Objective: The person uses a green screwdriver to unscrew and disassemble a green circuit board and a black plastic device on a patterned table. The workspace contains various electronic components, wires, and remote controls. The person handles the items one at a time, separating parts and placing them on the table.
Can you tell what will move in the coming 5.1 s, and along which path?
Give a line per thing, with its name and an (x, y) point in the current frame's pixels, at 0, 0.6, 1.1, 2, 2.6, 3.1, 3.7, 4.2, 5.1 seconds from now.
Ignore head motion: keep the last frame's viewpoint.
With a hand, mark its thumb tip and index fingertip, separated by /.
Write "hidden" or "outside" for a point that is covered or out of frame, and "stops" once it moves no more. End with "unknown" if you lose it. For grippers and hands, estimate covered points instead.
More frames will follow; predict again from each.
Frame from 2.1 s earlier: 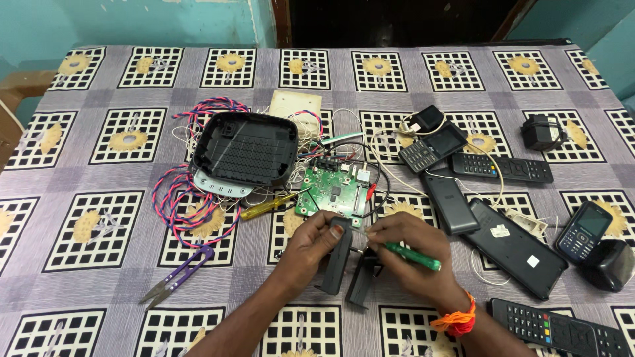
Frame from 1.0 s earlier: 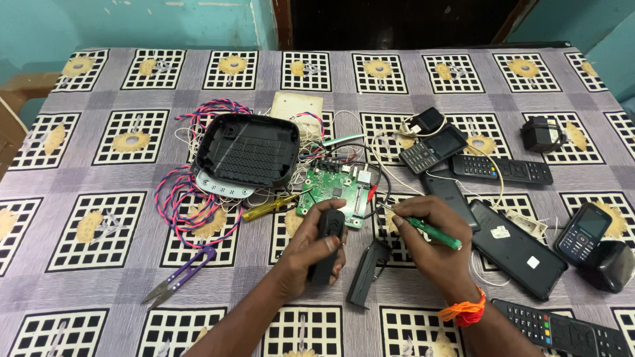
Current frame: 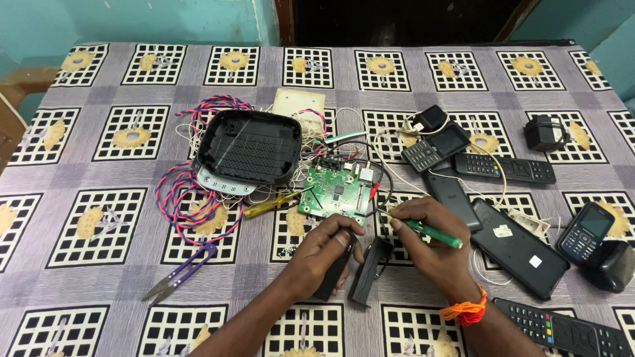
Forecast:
green screwdriver: (428, 230) (411, 252) (411, 243) (409, 253) (401, 259) (411, 244) (408, 249) (405, 246) (400, 246)
black battery charger: (334, 268) (345, 252) (353, 252) (351, 256) (344, 263) (349, 261) (348, 277) (353, 268) (349, 262)
black battery charger: (369, 272) (369, 274) (369, 271) (368, 275) (364, 273) (367, 275) (385, 280) (372, 267) (369, 262)
left hand: (345, 234)/(360, 235) (364, 254)/(356, 219) (362, 251)/(357, 213) (353, 247)/(351, 228) (337, 239)/(348, 229) (349, 261)/(358, 240) (361, 268)/(365, 242) (361, 258)/(359, 227) (356, 247)/(355, 223)
right hand: (395, 225)/(396, 217) (386, 243)/(379, 228) (383, 244)/(378, 223) (391, 272)/(382, 242) (384, 279)/(376, 246) (380, 258)/(381, 237) (381, 259)/(380, 241) (378, 251)/(377, 232) (373, 247)/(374, 230)

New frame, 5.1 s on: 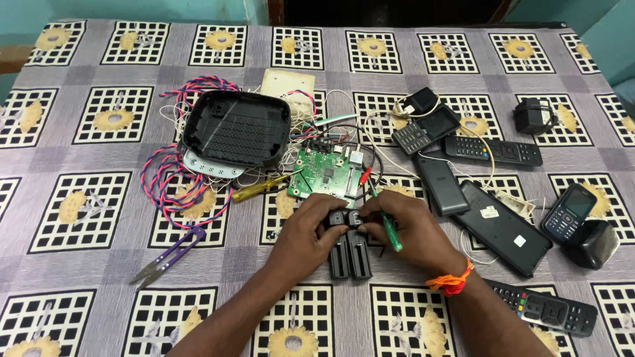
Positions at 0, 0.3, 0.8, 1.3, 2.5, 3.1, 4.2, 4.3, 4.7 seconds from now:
green screwdriver: (389, 228) (398, 224) (411, 234) (400, 256) (388, 245) (379, 241) (378, 237) (378, 239) (374, 240)
black battery charger: (338, 245) (340, 243) (341, 249) (342, 241) (337, 233) (331, 225) stops
black battery charger: (358, 245) (358, 244) (360, 247) (360, 240) (355, 235) (349, 227) stops
left hand: (346, 230)/(345, 206) (353, 248)/(341, 192) (345, 307)/(333, 202) (352, 289)/(329, 199) (347, 278)/(326, 194) (339, 268)/(322, 190) (339, 266)/(317, 192) stops
right hand: (362, 230)/(364, 213) (369, 231)/(369, 215) (387, 257)/(371, 214) (372, 289)/(384, 248) (362, 282)/(372, 239) (353, 277)/(362, 231) (351, 273)/(361, 229) (351, 273)/(361, 229) (351, 273)/(356, 227)

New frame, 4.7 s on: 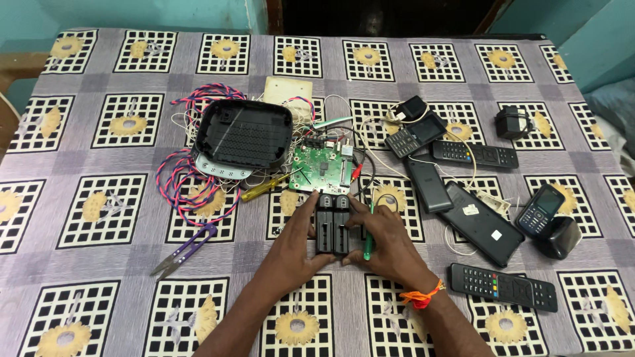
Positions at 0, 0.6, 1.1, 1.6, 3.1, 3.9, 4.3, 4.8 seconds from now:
green screwdriver: (368, 238) (368, 237) (367, 239) (423, 242) (485, 232) (477, 267) (437, 289) (453, 263)
black smartphone with white stickers: (481, 224) (481, 224) (481, 224) (481, 224) (468, 214) (430, 250) (395, 291) (384, 284)
left hand: (334, 261)/(313, 193) (333, 261)/(309, 191) (332, 260)/(306, 191) (334, 266)/(308, 186) (332, 264)/(310, 188) (331, 262)/(322, 213) (343, 313)/(367, 293) (338, 296)/(345, 281)
right hand: (347, 268)/(352, 226) (345, 267)/(348, 222) (343, 267)/(347, 219) (394, 232)/(400, 218) (453, 239)/(478, 215) (435, 286)/(452, 238) (419, 324)/(405, 274) (426, 274)/(431, 254)

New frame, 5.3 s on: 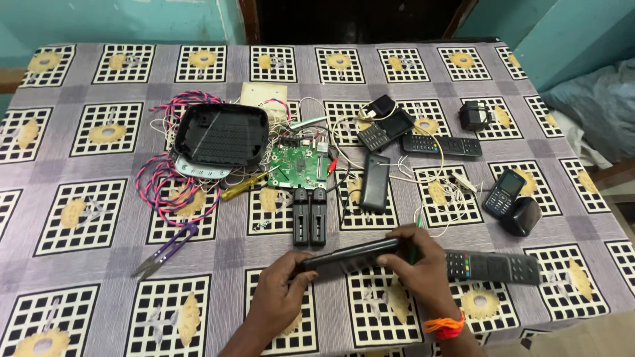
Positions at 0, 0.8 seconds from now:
left hand: (313, 272)/(314, 264) (306, 274)/(299, 271)
right hand: (378, 260)/(390, 239) (394, 252)/(398, 235)

